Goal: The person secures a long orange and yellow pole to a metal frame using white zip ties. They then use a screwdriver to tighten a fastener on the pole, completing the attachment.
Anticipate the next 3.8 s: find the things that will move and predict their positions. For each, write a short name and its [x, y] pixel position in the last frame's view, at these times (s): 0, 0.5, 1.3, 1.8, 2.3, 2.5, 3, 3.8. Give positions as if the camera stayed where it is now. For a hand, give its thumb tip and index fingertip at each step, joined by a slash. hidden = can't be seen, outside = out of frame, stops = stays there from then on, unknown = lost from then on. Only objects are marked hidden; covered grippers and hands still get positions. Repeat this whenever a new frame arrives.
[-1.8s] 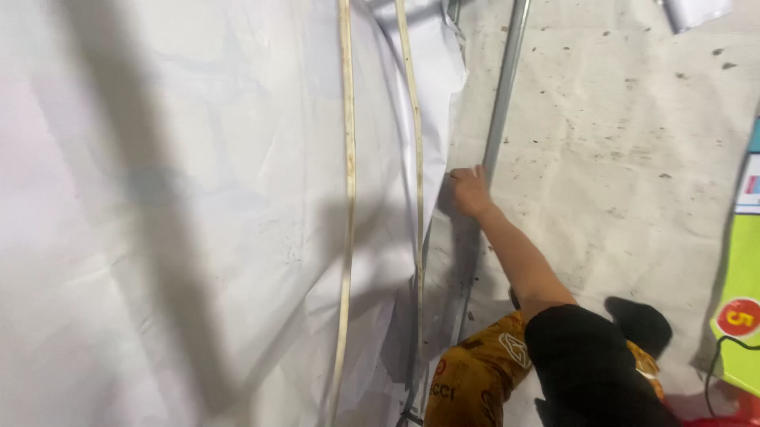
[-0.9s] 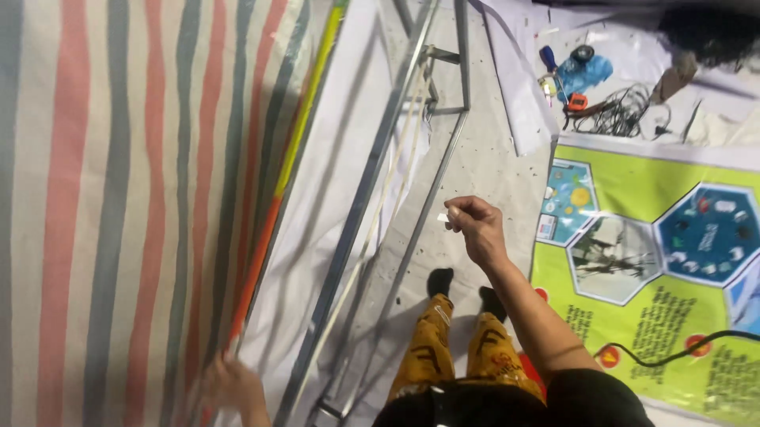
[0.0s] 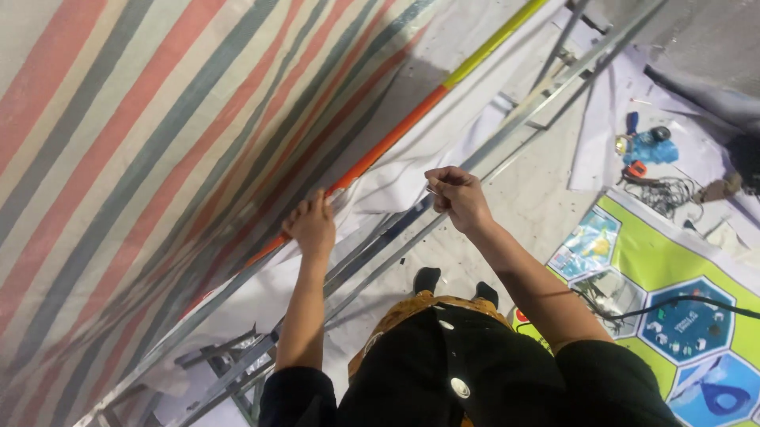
long orange and yellow pole-like banner edge: [410, 119] [403, 130] [397, 135] [396, 136] [402, 134] [401, 127] [407, 123] [413, 119]
small white plastic fastener: [429, 187] [358, 182] [338, 202] [344, 202] [338, 200] stops
left hand: [326, 204]/[320, 192] [333, 203]/[330, 193] [334, 203]/[334, 202] [340, 206]/[338, 205] [330, 201]/[328, 199] [320, 194]/[316, 185] [335, 199]/[327, 189] [337, 200]/[321, 197]
right hand: [430, 182]/[428, 176] [358, 181]/[361, 173] [344, 204]/[346, 205] [349, 212]/[352, 210] [354, 213]/[357, 213] [350, 219]/[349, 216] [392, 225]/[400, 224] [359, 182]/[356, 159]

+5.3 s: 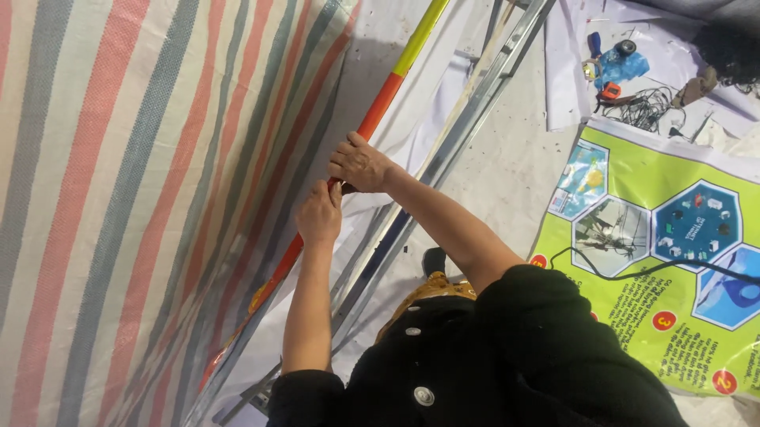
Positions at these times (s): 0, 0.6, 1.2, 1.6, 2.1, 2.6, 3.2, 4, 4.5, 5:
long orange and yellow pole-like banner edge: [376, 109] [370, 114] [366, 121] [367, 126] stops
left hand: [340, 184]/[326, 196] [336, 183]/[321, 192] [341, 182]/[324, 192] [347, 176]/[325, 190] [349, 175]/[328, 189] [345, 179]/[330, 181] [344, 184]/[322, 165] [332, 201]/[332, 201] [331, 203]/[330, 206] [323, 202]/[329, 204]
right hand: [338, 187]/[338, 170] [372, 188]/[358, 157] [480, 219]/[479, 194] [447, 206]/[446, 195] [402, 211]/[411, 199] [406, 193]/[415, 191] [403, 167]/[406, 168] [336, 188]/[336, 188] [332, 198]/[335, 200] [338, 191]/[338, 191]

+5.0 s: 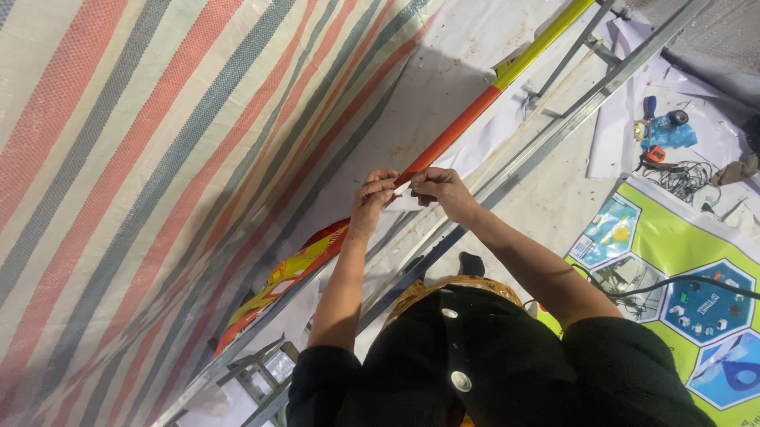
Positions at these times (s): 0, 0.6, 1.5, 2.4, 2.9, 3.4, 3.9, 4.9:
left hand: [394, 192]/[396, 196] [400, 197]/[397, 197] stops
right hand: [412, 185]/[411, 185] [415, 184]/[413, 185] [407, 197]/[405, 193] [410, 199]/[407, 199] [405, 195]/[407, 198] [407, 203]/[404, 201] [407, 203]/[403, 199] [411, 195]/[412, 196]

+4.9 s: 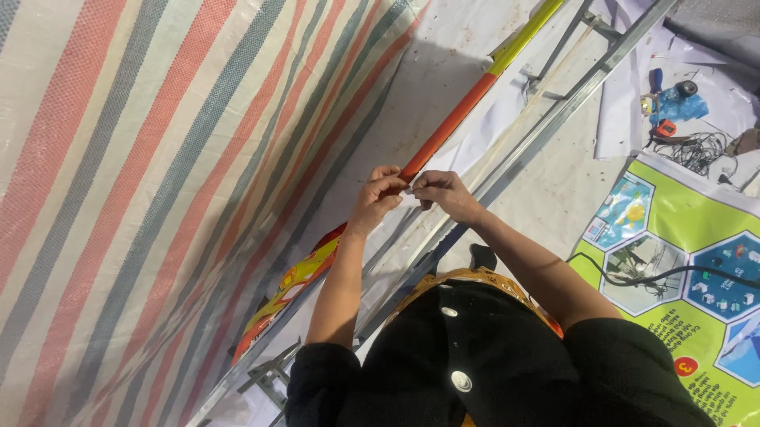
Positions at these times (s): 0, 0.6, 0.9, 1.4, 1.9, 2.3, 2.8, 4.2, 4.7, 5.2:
small white plastic fastener: [407, 191] [408, 191] [422, 179] [414, 174] [416, 176] [412, 174] stops
left hand: [404, 200]/[404, 190] [406, 194]/[404, 194] [399, 180]/[393, 171] [405, 183]/[399, 165] [405, 189]/[411, 167] stops
right hand: [412, 192]/[413, 193] [412, 191]/[416, 191] [423, 177]/[429, 178] [422, 174]/[427, 176] [415, 173]/[422, 179] [415, 171]/[417, 176] [410, 177]/[413, 178] [418, 182]/[417, 183] [412, 175]/[412, 179] [405, 180]/[406, 181]

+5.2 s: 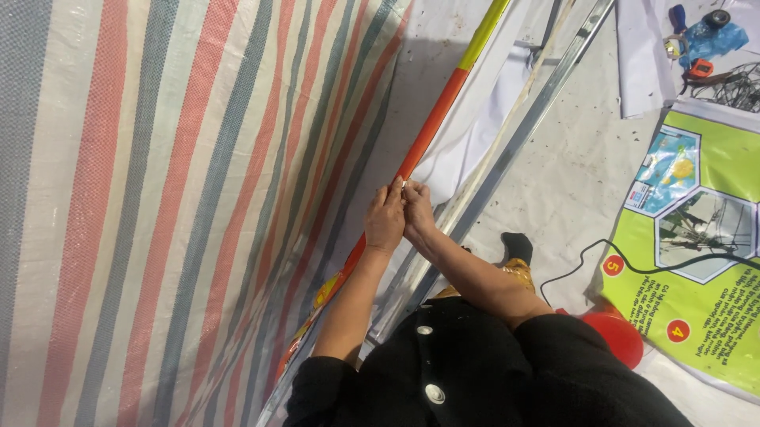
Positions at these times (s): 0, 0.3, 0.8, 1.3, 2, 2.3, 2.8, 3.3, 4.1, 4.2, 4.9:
long orange and yellow pole-like banner edge: [433, 119] [434, 120] [431, 120] [431, 121] [432, 119] [429, 120] [428, 120] [430, 121] [447, 94] [448, 94] [417, 139]
left hand: [402, 199]/[400, 178] [399, 197]/[400, 178] [397, 197]/[399, 177] [399, 200]/[397, 176] [396, 202]/[385, 175] [396, 200]/[389, 172] [397, 204]/[390, 174] [409, 208]/[385, 170] [459, 94]/[446, 66] [464, 88]/[454, 57] [459, 95]/[471, 55]
right hand: [401, 187]/[402, 189] [401, 188]/[403, 188] [409, 186]/[408, 183] [402, 176]/[400, 181] [406, 164]/[400, 185] [407, 182]/[407, 187] [399, 172]/[399, 183] [416, 149]/[423, 161] [489, 182]/[485, 155] stops

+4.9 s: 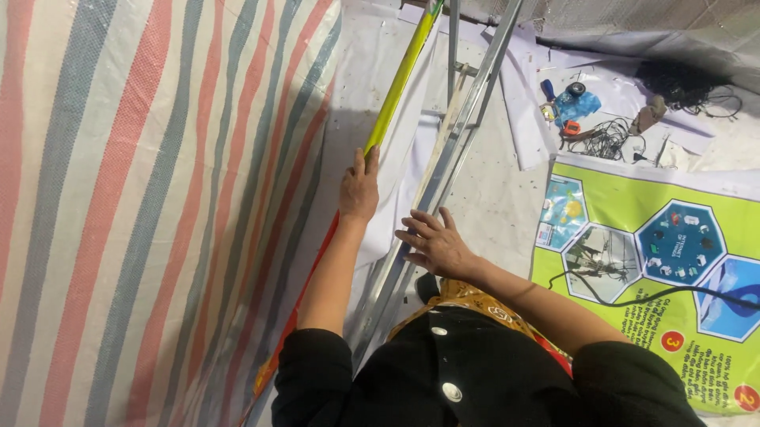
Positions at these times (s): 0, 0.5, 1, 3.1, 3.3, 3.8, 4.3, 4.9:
long orange and yellow pole-like banner edge: [336, 221] [334, 234] [331, 242] [346, 230] [347, 232] [347, 230] [337, 261] [327, 275]
left hand: [370, 179]/[374, 148] [367, 184]/[375, 155] [370, 185]/[379, 156] [384, 160]/[373, 166] [386, 160]/[370, 161] [265, 379]/[250, 370] outside outside
right hand: [404, 257]/[397, 234] [432, 76]/[428, 79] [434, 21]/[424, 44] [395, 62]/[387, 65] [369, 137]/[382, 130] [377, 138]/[388, 125] [328, 239]/[315, 229] [315, 340]/[287, 337]

